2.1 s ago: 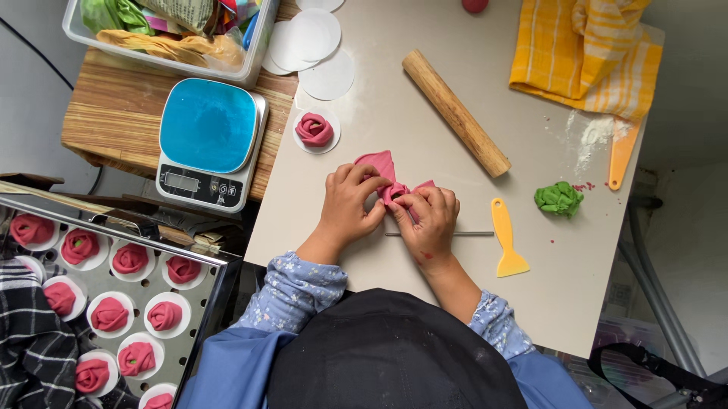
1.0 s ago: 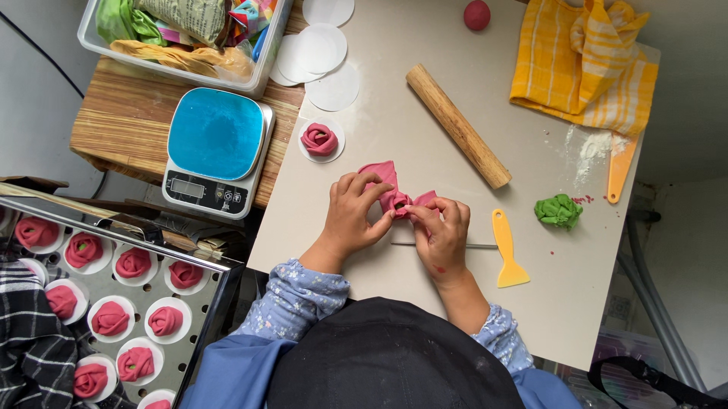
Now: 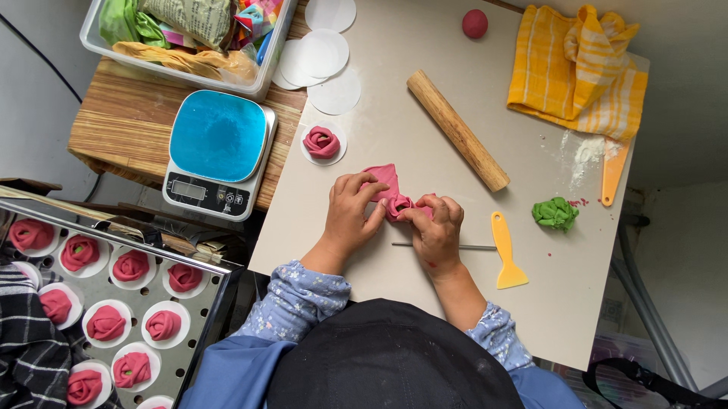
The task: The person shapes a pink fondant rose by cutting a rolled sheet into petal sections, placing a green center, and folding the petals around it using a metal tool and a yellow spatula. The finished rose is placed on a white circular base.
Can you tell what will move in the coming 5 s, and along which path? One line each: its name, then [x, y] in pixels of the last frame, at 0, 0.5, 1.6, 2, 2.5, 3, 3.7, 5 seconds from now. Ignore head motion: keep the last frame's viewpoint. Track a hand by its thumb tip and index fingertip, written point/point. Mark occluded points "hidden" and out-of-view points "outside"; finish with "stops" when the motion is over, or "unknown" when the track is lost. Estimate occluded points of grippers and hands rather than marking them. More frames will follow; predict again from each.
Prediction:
thin metal rod: [447, 247] [447, 247] [446, 249] [417, 187] [405, 187] [391, 181] [392, 172] [384, 144]
left hand: [384, 202]/[386, 189] [383, 204]/[388, 194] [346, 194]/[352, 167] [345, 228]/[338, 191] [373, 238]/[363, 198] [368, 212]/[355, 175] [378, 199]/[360, 169] [370, 220]/[356, 182]
right hand: [404, 213]/[400, 219] [424, 209]/[420, 212] [459, 254]/[463, 252] [437, 189]/[443, 186] [419, 193]/[408, 180] [415, 198]/[403, 165] [413, 188]/[401, 163] [390, 142]/[390, 130]

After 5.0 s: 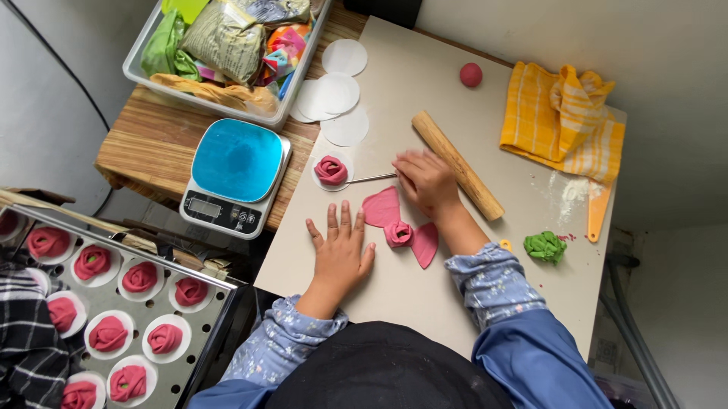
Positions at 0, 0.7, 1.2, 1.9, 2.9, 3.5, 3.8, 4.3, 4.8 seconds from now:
left hand: [373, 246]/[362, 210] [366, 228]/[362, 207] [384, 216]/[383, 216] [385, 231]/[387, 221] [395, 250]/[376, 217] [405, 262]/[378, 222] [399, 258]/[376, 221] [418, 273]/[389, 226] [431, 294]/[389, 237]
right hand: [395, 175]/[395, 164] [393, 197]/[394, 197] [414, 203]/[411, 205] [417, 214]/[413, 214] [415, 216]/[413, 219] [413, 216]/[413, 219] [414, 217]/[412, 218] [412, 221]/[411, 213] [423, 215]/[418, 211]

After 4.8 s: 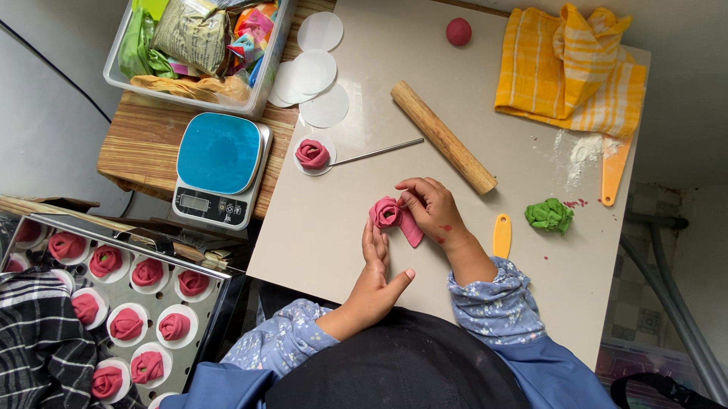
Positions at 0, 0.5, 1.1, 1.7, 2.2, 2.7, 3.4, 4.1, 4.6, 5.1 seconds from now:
thin metal rod: [377, 152] [377, 152] [377, 152] [387, 169] [429, 249] [425, 256] [409, 260] [439, 194] [430, 198] [433, 201]
yellow plastic spatula: [502, 240] [502, 240] [502, 240] [513, 227] [500, 236] stops
left hand: [411, 276]/[366, 220] [410, 273]/[365, 221] [399, 267]/[360, 218] [373, 256]/[370, 231] [376, 258]/[378, 235] [374, 259]/[373, 236] [372, 258]/[373, 235] [378, 256]/[380, 234] stops
right hand: [402, 193]/[398, 189] [406, 191]/[399, 186] [408, 188]/[403, 184] [395, 164]/[406, 164] [404, 247]/[414, 244] [395, 250]/[403, 249] [382, 246]/[388, 254] [413, 196]/[420, 196] [407, 199]/[412, 199] [409, 201]/[413, 203]

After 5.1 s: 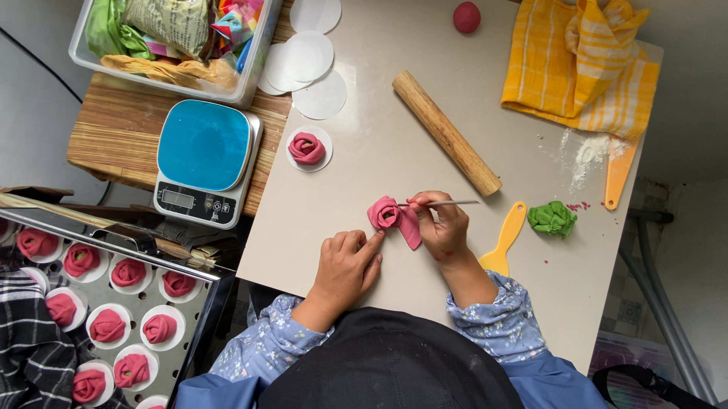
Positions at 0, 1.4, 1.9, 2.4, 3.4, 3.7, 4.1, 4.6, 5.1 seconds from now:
thin metal rod: [438, 203] [416, 192] [442, 208] [438, 224] [425, 244] [423, 252] [420, 258] [415, 265] [409, 274]
left hand: [378, 256]/[382, 234] [377, 258]/[382, 236] [377, 259]/[381, 239] [416, 291]/[416, 247] [417, 292]/[412, 242] [414, 291]/[411, 243] [414, 287]/[408, 246] [405, 283]/[404, 257] [382, 266]/[380, 268]
right hand: [412, 204]/[417, 205] [392, 193]/[395, 196] [444, 212]/[430, 199] [432, 226]/[426, 226] [432, 255]/[422, 240] [432, 261]/[421, 248] [426, 271]/[415, 259] [417, 278]/[407, 263] [420, 277]/[429, 274]

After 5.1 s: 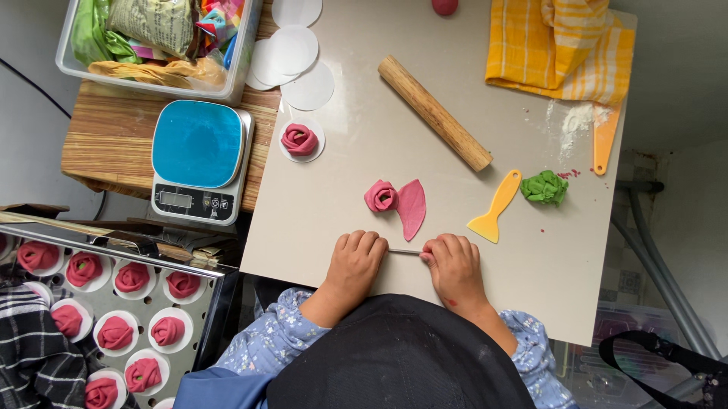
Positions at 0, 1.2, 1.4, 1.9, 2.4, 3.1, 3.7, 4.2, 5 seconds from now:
thin metal rod: [409, 252] [404, 187] [408, 184] [409, 169] [416, 168] [411, 150] [408, 144] stops
left hand: [382, 247]/[380, 249] [373, 174]/[375, 176] [375, 170]/[377, 171] [375, 155]/[368, 154] [379, 168]/[375, 161] [370, 152]/[369, 152] [404, 189]/[413, 173] [411, 182]/[409, 182] [396, 170]/[396, 169]
right hand: [420, 254]/[428, 250] [411, 232]/[429, 196] [413, 221]/[432, 183] [409, 190]/[436, 152] [425, 187]/[427, 179] [417, 176]/[423, 178] [413, 168]/[412, 171] [411, 228]/[418, 221] [390, 225]/[404, 205]

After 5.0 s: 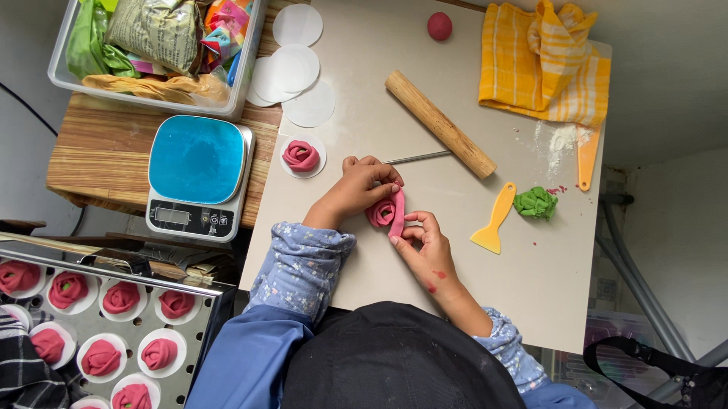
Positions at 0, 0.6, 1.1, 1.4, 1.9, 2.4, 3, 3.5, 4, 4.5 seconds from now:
thin metal rod: [407, 159] [407, 159] [401, 155] [381, 142] [375, 136] stops
left hand: [399, 186]/[399, 185] [396, 187]/[397, 186] [391, 191]/[392, 188] [379, 190]/[378, 187] [374, 197]/[376, 198] [367, 197]/[382, 194] [368, 201]/[375, 198] [368, 202]/[377, 201] [371, 202]/[373, 203] [366, 204]/[375, 197]
right hand: [393, 239]/[406, 220] [386, 237]/[402, 225] [379, 233]/[403, 222] [377, 233]/[403, 222] [380, 234]/[404, 222] [383, 234]/[407, 221] [391, 232]/[409, 221] [384, 231]/[406, 220] stops

